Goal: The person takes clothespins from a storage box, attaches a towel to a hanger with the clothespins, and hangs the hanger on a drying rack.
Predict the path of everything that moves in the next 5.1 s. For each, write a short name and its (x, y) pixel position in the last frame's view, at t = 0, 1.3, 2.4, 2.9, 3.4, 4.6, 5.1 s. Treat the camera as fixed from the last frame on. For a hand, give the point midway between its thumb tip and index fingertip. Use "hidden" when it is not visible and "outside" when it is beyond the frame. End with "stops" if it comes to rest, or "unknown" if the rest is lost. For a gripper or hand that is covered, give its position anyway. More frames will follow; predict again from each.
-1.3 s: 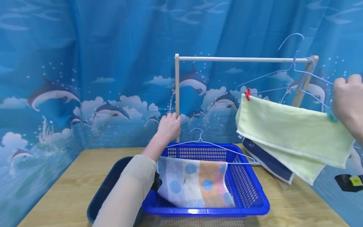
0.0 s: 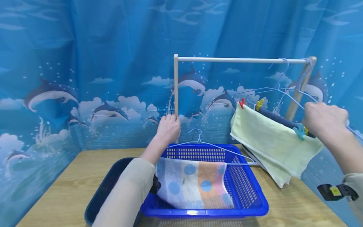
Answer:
polka dot towel: (192, 183) (192, 183) (192, 183) (192, 184) (191, 183) (204, 165) (208, 165)
light blue wire hanger: (199, 143) (199, 143) (199, 143) (200, 142) (197, 135) (214, 111) (218, 112)
left hand: (180, 122) (161, 151) (150, 176) (150, 176) (149, 177) (147, 170) (133, 167)
right hand: (310, 121) (242, 130) (217, 147) (217, 149) (214, 144) (235, 123) (238, 123)

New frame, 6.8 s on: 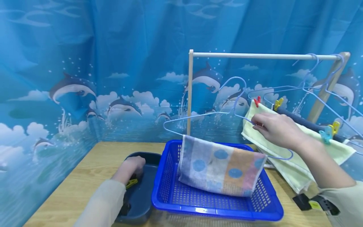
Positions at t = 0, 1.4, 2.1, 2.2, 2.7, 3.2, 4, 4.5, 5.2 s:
polka dot towel: (220, 166) (219, 170) (217, 171) (217, 171) (216, 170) (214, 166) (218, 174) (217, 175) (215, 168)
light blue wire hanger: (232, 115) (230, 117) (228, 118) (228, 118) (227, 116) (224, 113) stops
red clothespin: hidden hidden hidden hidden (147, 145) (166, 141) (225, 150) hidden hidden
left hand: (138, 174) (137, 163) (147, 149) (147, 148) (147, 146) (166, 141) (224, 149) (243, 153) (250, 150)
right hand: (253, 128) (251, 129) (250, 130) (250, 130) (249, 127) (247, 124) stops

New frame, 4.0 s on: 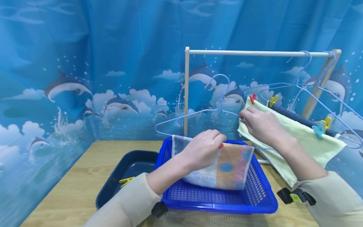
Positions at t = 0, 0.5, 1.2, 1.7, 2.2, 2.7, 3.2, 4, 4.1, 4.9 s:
polka dot towel: (214, 170) (214, 171) (212, 164) (210, 163) (210, 162) (209, 167) (209, 167) (210, 164) stops
red clothespin: (221, 146) hidden hidden hidden hidden hidden hidden (237, 144) stops
left hand: (220, 145) (239, 149) (246, 146) (246, 146) (242, 147) (236, 147) (235, 147) (192, 143) (186, 142) (141, 153)

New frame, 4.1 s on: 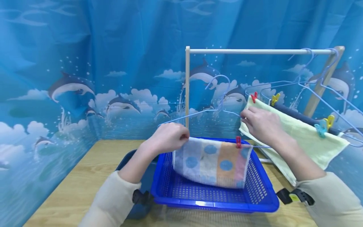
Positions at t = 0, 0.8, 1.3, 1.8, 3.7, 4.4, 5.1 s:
left hand: (187, 141) (142, 152) (135, 163) (136, 169) (135, 174) (139, 158) (140, 155)

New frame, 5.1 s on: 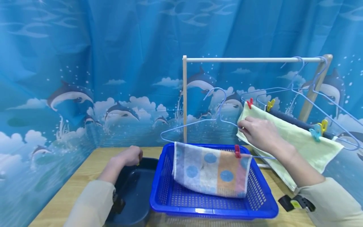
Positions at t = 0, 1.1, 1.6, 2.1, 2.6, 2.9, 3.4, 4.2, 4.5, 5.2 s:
yellow clothespin: hidden (139, 158) (137, 154) (150, 147) (168, 143) (174, 144) (176, 148) hidden hidden hidden
left hand: (138, 161) (136, 159) (137, 152) (151, 147) (168, 141) (172, 143) (175, 144) (177, 146) stops

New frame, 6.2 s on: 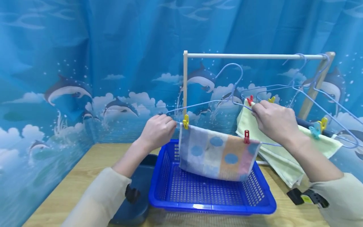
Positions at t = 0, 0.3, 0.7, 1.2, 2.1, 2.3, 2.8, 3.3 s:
polka dot towel: (216, 153) (226, 149) (243, 147) (259, 139) (271, 139) (269, 140) (261, 138) (256, 138)
light blue wire hanger: (230, 103) (244, 93) (262, 87) (285, 76) (299, 75) (292, 81) (284, 78) (273, 86)
red clothespin: (247, 137) (259, 131) (278, 127) (298, 118) (308, 118) (303, 122) (291, 118) (281, 122)
yellow clothespin: (186, 122) (197, 113) (212, 108) (231, 96) (251, 91) (250, 96) (242, 94) (239, 100)
left hand: (175, 125) (174, 124) (182, 122) (186, 122) stops
right hand: (254, 113) (269, 107) (289, 101) (315, 92) (333, 96) (323, 98) (310, 92) (294, 100)

